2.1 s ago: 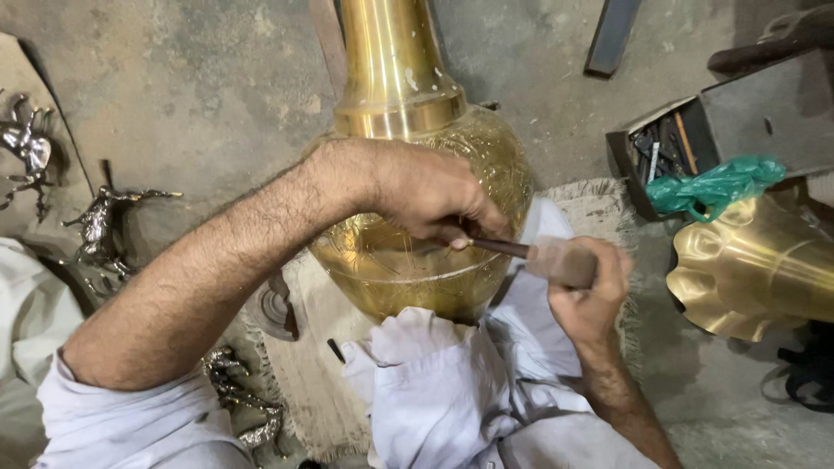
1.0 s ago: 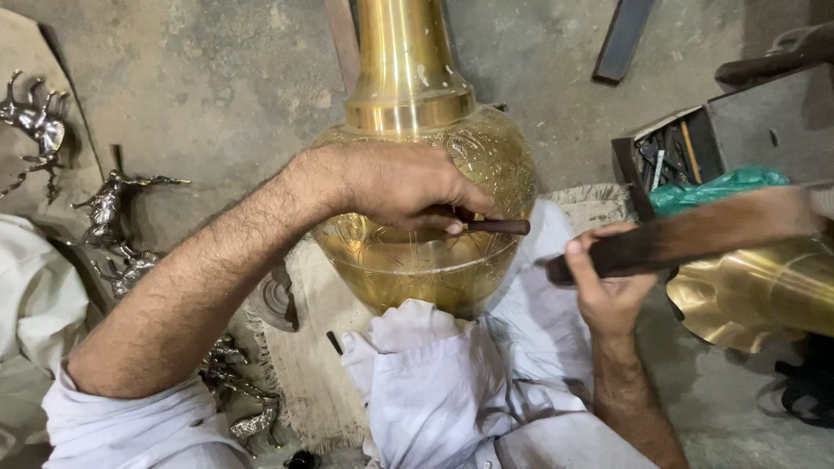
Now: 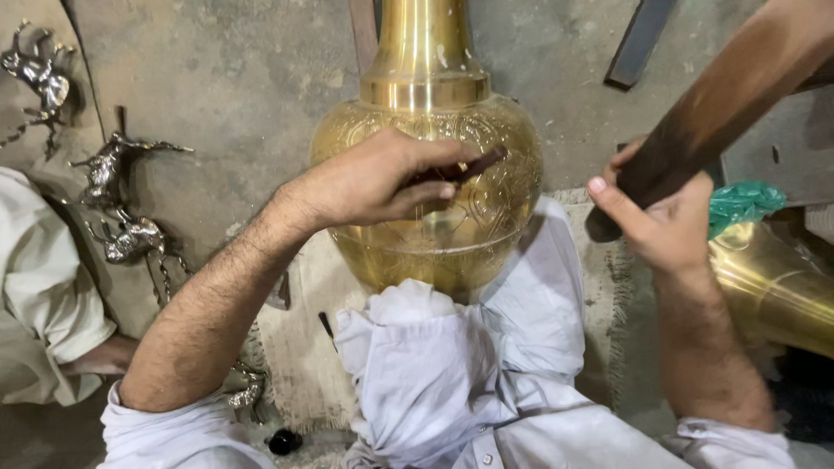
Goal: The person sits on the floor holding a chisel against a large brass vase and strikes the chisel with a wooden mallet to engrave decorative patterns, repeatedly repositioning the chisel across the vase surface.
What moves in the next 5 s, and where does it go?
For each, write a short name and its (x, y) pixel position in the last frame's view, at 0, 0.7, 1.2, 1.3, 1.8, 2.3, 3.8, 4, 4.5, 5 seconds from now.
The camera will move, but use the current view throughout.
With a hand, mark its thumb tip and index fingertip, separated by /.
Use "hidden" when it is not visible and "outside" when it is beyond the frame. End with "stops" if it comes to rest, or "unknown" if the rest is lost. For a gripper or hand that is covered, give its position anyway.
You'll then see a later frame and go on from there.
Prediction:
dark metal chisel: (480, 164) (457, 145) (451, 141) (452, 142) (457, 143) (468, 134) (451, 146) (448, 143) (449, 144) (448, 154)
flat wooden mallet: (704, 120) (626, 72) (639, 54) (554, 88) (637, 55) (551, 74) (564, 72) (632, 45) (636, 31) (631, 41)
left hand: (455, 196)/(483, 156) (448, 180)/(455, 132) (445, 182)/(449, 130) (446, 182)/(450, 131) (450, 178)/(458, 131) (459, 171)/(468, 134) (449, 186)/(449, 135) (449, 182)/(449, 135) (446, 183)/(447, 136) (446, 190)/(446, 143)
right hand: (597, 178)/(617, 162) (590, 133)/(616, 108) (571, 112)/(590, 81) (597, 124)/(598, 81) (564, 94)/(582, 63) (564, 118)/(573, 73) (592, 99)/(596, 64) (578, 96)/(590, 59) (567, 86)/(586, 60) (568, 98)/(590, 84)

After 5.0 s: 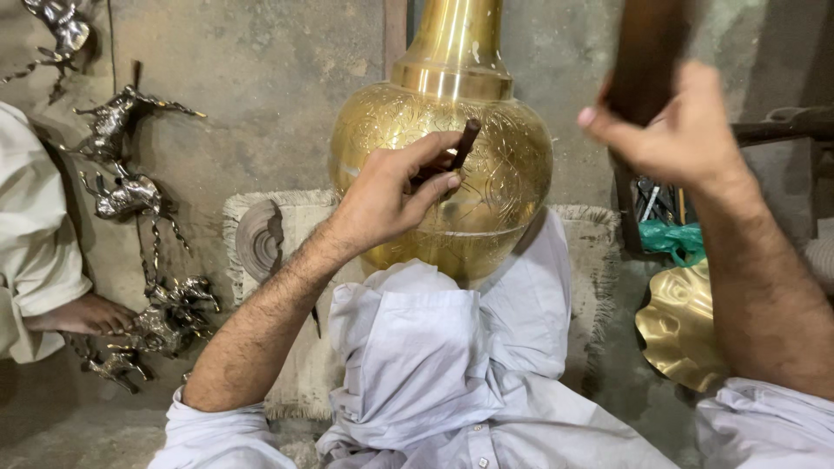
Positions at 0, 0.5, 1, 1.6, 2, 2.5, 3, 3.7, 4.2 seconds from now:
dark metal chisel: (463, 147) (460, 146) (459, 149) (456, 158) (456, 161) (452, 170) (448, 178) (447, 179) (397, 152)
flat wooden mallet: (645, 65) (592, 80) (580, 100) (592, 89) (556, 127) (558, 133) (548, 140) (571, 140) (663, 94)
left hand: (456, 181)/(463, 137) (455, 182)/(462, 137) (453, 183)/(460, 139) (451, 190)/(458, 146) (448, 192)/(459, 151) (447, 198)/(454, 155) (442, 201)/(453, 162) (437, 203)/(449, 165) (410, 176)/(406, 144)
right hand: (582, 110)/(602, 101) (583, 128)/(596, 86) (586, 125)/(599, 94) (600, 126)/(603, 101) (607, 136)/(606, 114) (610, 143)/(609, 118) (610, 145)/(607, 119) (603, 165)/(609, 135) (603, 175)/(645, 126)

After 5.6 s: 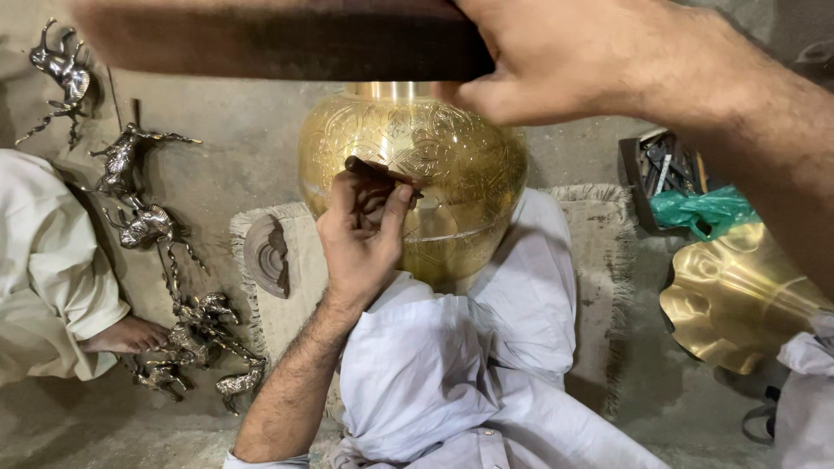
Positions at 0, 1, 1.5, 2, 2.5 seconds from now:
dark metal chisel: (380, 175) (390, 176) (393, 168) (413, 154) (448, 154)
flat wooden mallet: (293, 39) (395, 107) (399, 100) (460, 71) (557, 78)
left hand: (402, 189)/(381, 180) (404, 193)/(388, 184) (411, 190)/(396, 177) (424, 189)/(412, 153) (439, 184)/(452, 135)
right hand: (457, 87)/(461, 32) (468, 79)/(450, 36) (484, 73)/(451, 39) (514, 91)/(499, 39) (535, 118)/(558, 95)

